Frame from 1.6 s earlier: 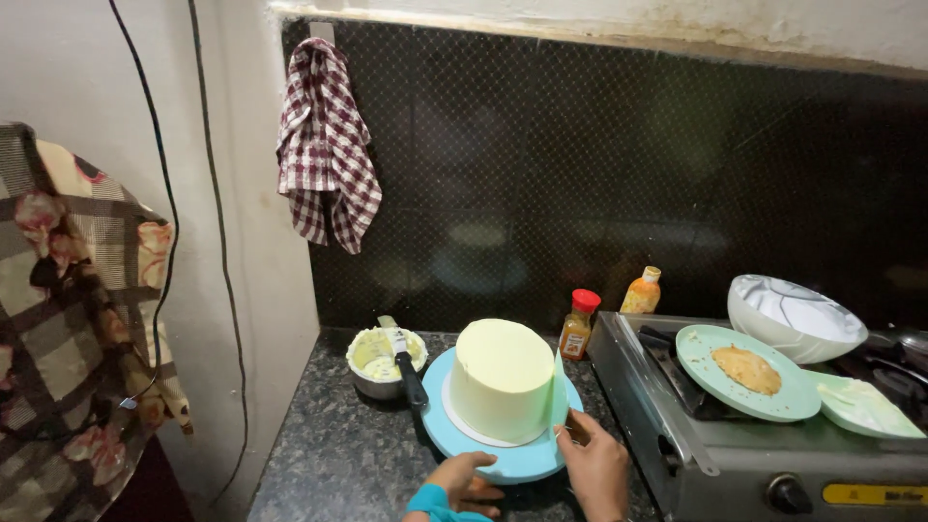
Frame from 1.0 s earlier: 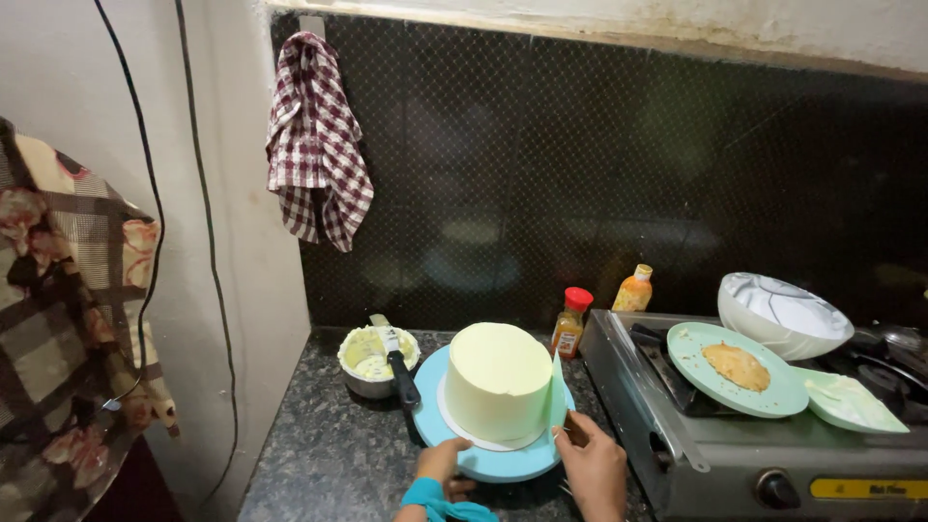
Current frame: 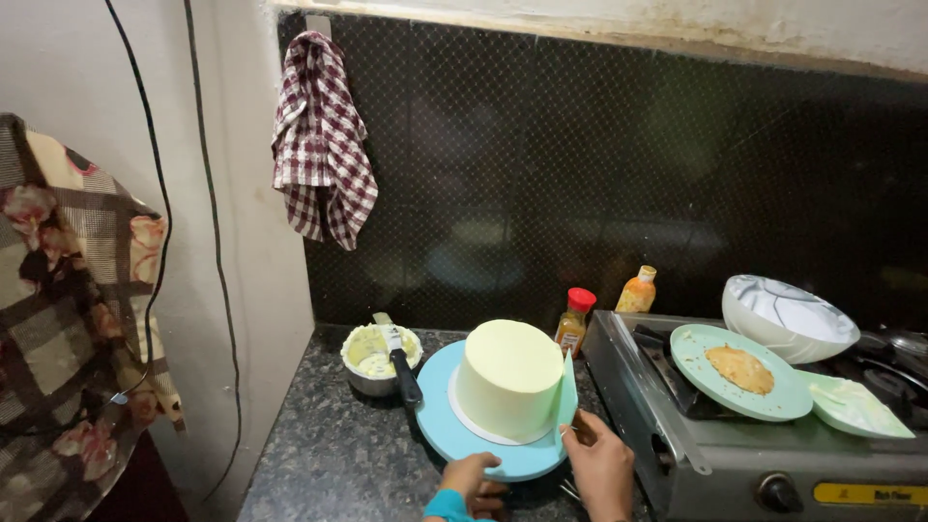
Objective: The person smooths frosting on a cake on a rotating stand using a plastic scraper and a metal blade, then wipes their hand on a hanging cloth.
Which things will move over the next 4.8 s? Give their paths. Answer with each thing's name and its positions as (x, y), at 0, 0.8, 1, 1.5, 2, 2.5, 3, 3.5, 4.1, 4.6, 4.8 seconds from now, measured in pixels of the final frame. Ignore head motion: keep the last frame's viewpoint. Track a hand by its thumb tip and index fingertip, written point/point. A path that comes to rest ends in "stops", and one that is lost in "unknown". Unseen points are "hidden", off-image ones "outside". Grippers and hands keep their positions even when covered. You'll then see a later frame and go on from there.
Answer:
light blue plastic scraper: (567, 394) (563, 393) (560, 392) (556, 395) (556, 397) (566, 404) (624, 378) (608, 338) (532, 326) (459, 284) (460, 277)
left hand: (495, 459)/(483, 465) (478, 445)/(468, 456) (487, 449)/(473, 462) (487, 451)/(476, 460) (490, 451)/(478, 462) (537, 472)/(524, 480) (581, 460)/(582, 469) (554, 362)/(551, 363) (508, 314)/(508, 309) (420, 293)/(431, 297) (419, 286)/(427, 296)
right hand: (566, 429)/(576, 415) (559, 424)/(571, 410) (558, 426)/(569, 410) (558, 428)/(569, 413) (558, 429)/(569, 414) (572, 434)/(581, 418) (639, 403)/(649, 396) (651, 339)/(641, 314) (556, 305)/(530, 277) (447, 352)/(416, 334) (435, 346)/(410, 329)

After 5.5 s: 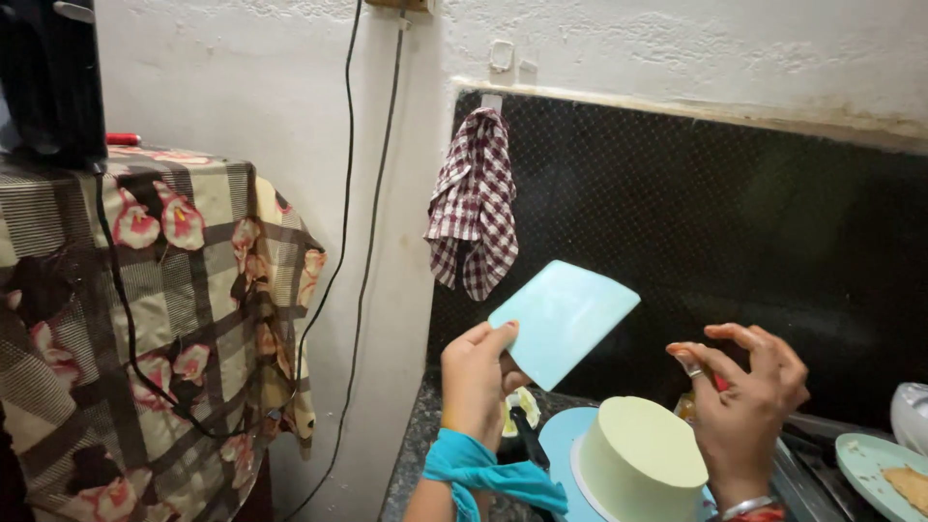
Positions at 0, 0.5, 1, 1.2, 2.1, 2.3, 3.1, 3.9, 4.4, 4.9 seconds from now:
light blue plastic scraper: (563, 322) (490, 315) (458, 334) (453, 342) (519, 355) (575, 367) (836, 456) (848, 469) (846, 465) (832, 454)
long metal blade: hidden hidden hidden hidden hidden hidden hidden outside outside (828, 461)
left hand: (511, 323)/(524, 325) (445, 324)/(456, 322) (419, 342)/(431, 338) (418, 349)/(429, 348) (480, 359)/(489, 357) (535, 369)/(544, 368) (802, 463)/(782, 452) (818, 475)/(785, 460) (812, 472)/(781, 456) (802, 468)/(768, 450)
right hand: (676, 358)/(680, 353) (550, 370)/(543, 367) (519, 385)/(494, 383) (498, 400)/(480, 401) (544, 401)/(528, 401) (624, 404)/(606, 394) outside/(873, 501) outside/(840, 496) (823, 520)/(834, 492) outside/(867, 475)

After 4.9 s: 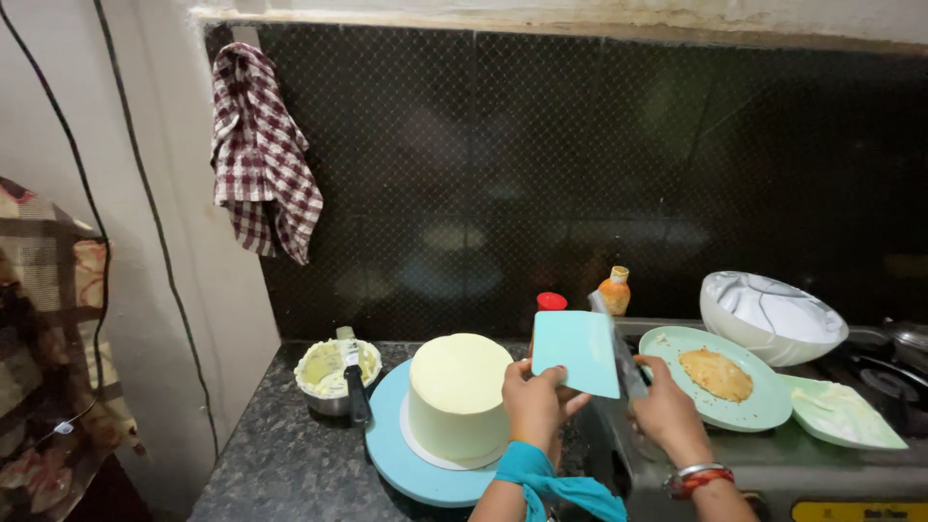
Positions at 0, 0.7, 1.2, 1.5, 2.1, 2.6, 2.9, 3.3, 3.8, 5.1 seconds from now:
light blue plastic scraper: (576, 352) (605, 391) (589, 396) (555, 438) (541, 467) stops
long metal blade: (621, 355) (662, 336) (584, 327) (581, 333) (558, 326) (496, 342) (489, 346) (499, 357) (511, 374) (525, 370)
left hand: (559, 371)/(541, 359) (608, 410)/(594, 404) (609, 434)/(600, 430) (630, 457)/(611, 443) (546, 484)/(548, 486) (488, 477)/(487, 481) (445, 464)/(422, 482) (415, 462)/(403, 479) (415, 430)/(421, 451) (401, 407)/(409, 427)
right hand: (643, 402)/(643, 361) (675, 379)/(687, 335) (609, 383)/(612, 354) (603, 385)/(602, 356) (576, 386)/(582, 357) (520, 403)/(532, 379) (513, 409)/(525, 384) (515, 420)/(536, 398) (526, 426)/(548, 413) (546, 417)/(561, 404)

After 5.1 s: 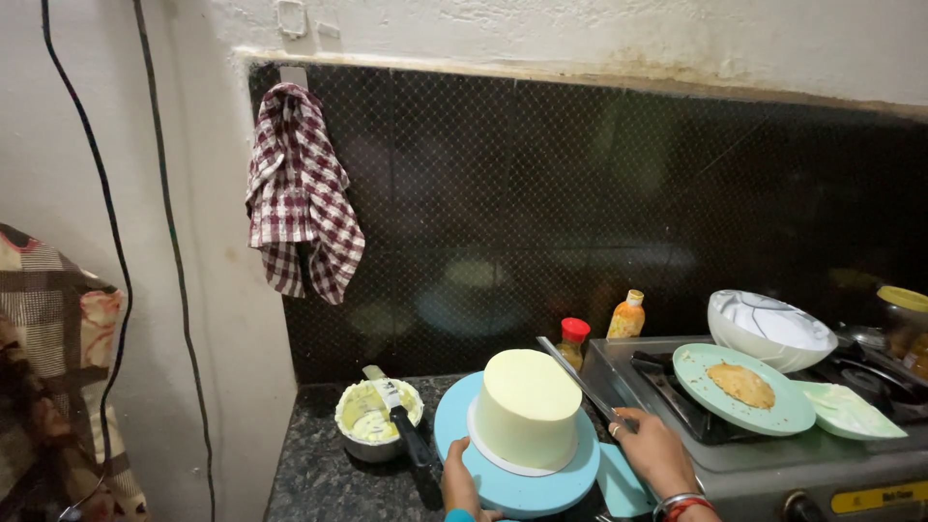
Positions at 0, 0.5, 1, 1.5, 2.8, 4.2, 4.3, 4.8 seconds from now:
long metal blade: (583, 386) (543, 385) (608, 393) (596, 377) (593, 349) (285, 321) (286, 326) (307, 341)
pale yellow frosted cake: (528, 407) (527, 407) (523, 404) (523, 406) (506, 396) stops
left hand: (465, 435)/(463, 457) (470, 441)/(468, 462) (469, 450)/(455, 477) (479, 453)/(457, 479) (586, 364)/(590, 403) (279, 340)/(294, 376) (280, 343)/(295, 377) (303, 352)/(316, 381)
right hand: (614, 428)/(621, 415) (584, 433)/(585, 421) (623, 420)/(619, 410) (622, 411)/(612, 416) (609, 335)/(586, 320) (392, 361)/(389, 361) (389, 370)/(385, 375) (375, 410)/(368, 432)

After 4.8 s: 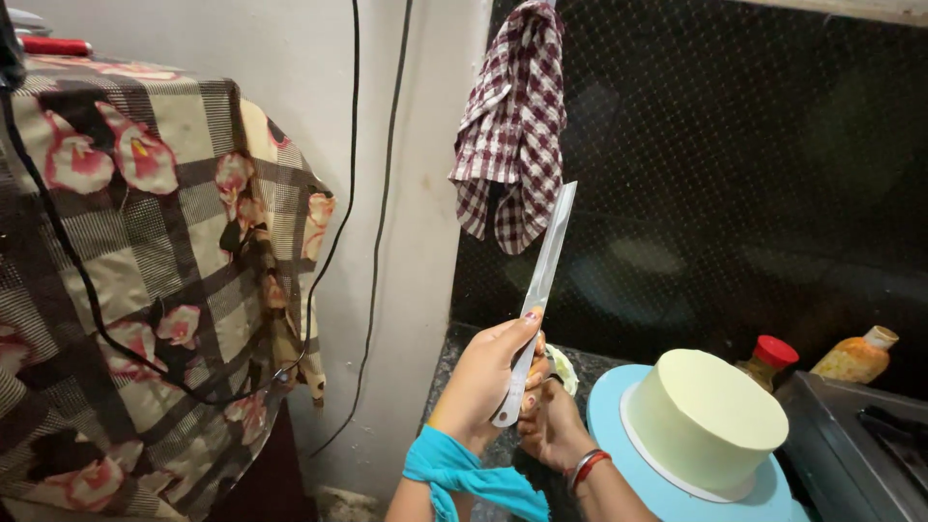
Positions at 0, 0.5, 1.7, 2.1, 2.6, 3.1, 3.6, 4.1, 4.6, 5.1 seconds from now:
long metal blade: (536, 302) (573, 312) (813, 392) (796, 407) (788, 416) (759, 411) (711, 393) (806, 428) (781, 420) (760, 421)
blue rotating cake stand: (687, 454) (687, 454) (662, 454) (660, 453) (669, 457) (669, 457) (663, 453) (665, 456) (668, 455) (677, 463)
pale yellow frosted cake: (705, 421) (705, 421) (684, 419) (680, 419) (692, 423) (695, 422) (688, 419) (689, 424) (691, 424) (705, 432)
left hand: (530, 312)/(538, 348) (567, 325)/(573, 363) (605, 435)/(591, 453) (597, 435)/(590, 451) (606, 435)/(607, 449) (609, 437)/(610, 449) (610, 448)/(602, 462) (607, 443)/(602, 458) (606, 432)/(590, 454) (617, 442)/(604, 463)
right hand: (542, 380)/(533, 401) (547, 394)/(536, 405) (852, 466)/(836, 464) (840, 473)/(845, 456) (831, 472)/(842, 474) (802, 472)/(812, 471) (779, 479)/(772, 456) (845, 484)/(848, 476) (817, 475)/(831, 479) (800, 489)/(816, 487)

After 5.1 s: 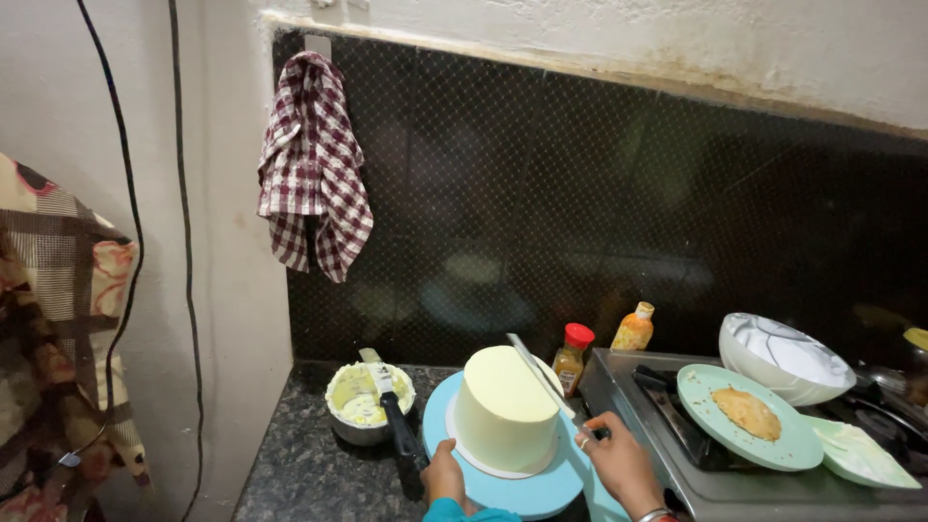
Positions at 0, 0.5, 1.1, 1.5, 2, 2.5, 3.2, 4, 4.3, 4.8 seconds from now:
long metal blade: (550, 389) (497, 396) (562, 382) (561, 384) (558, 390) (524, 407) (551, 314) (703, 344) (713, 356) (467, 254)
left hand: (450, 437)/(447, 461) (460, 451)/(462, 465) (450, 444)/(438, 470) (448, 441)/(433, 468) (455, 449)/(436, 476) (474, 462)/(458, 498) (525, 479)/(537, 500) (672, 413)/(684, 465) (664, 413)/(671, 465) (421, 343)/(434, 391)
right hand: (578, 436)/(592, 432) (544, 438)/(548, 433) (592, 423)/(605, 422) (592, 425)/(605, 423) (587, 435)/(599, 432) (559, 453)/(569, 448) (598, 406)/(587, 392) (698, 388)/(674, 358) (727, 314)/(713, 306) (748, 214)/(744, 217)

